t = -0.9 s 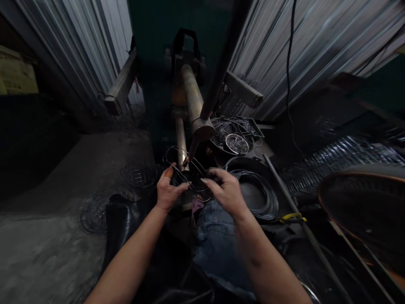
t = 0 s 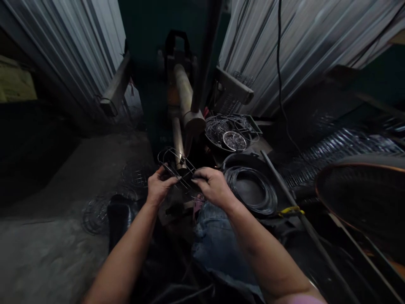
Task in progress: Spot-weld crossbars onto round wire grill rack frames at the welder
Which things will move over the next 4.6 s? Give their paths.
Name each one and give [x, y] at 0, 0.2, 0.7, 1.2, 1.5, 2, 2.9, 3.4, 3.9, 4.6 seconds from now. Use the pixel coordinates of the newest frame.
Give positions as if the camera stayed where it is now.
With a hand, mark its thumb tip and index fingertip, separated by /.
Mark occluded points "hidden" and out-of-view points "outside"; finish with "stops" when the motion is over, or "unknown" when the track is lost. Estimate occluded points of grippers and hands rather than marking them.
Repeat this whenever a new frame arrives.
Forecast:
left hand: [179, 177]/[169, 163] [178, 172]/[168, 160] [178, 170]/[173, 164] [183, 175]/[178, 167] [184, 175]/[178, 168] [180, 174]/[177, 171] [177, 168]/[177, 170] [176, 168]/[176, 171] [176, 170]/[177, 173] [169, 168]/[175, 176]
right hand: [195, 178]/[191, 180] [193, 173]/[188, 174] [190, 164]/[186, 167] [196, 173]/[196, 171] [206, 186]/[203, 186] [199, 178]/[195, 181] [189, 167]/[188, 165] [189, 168]/[187, 168] [189, 169]/[189, 171] [195, 166]/[193, 166]

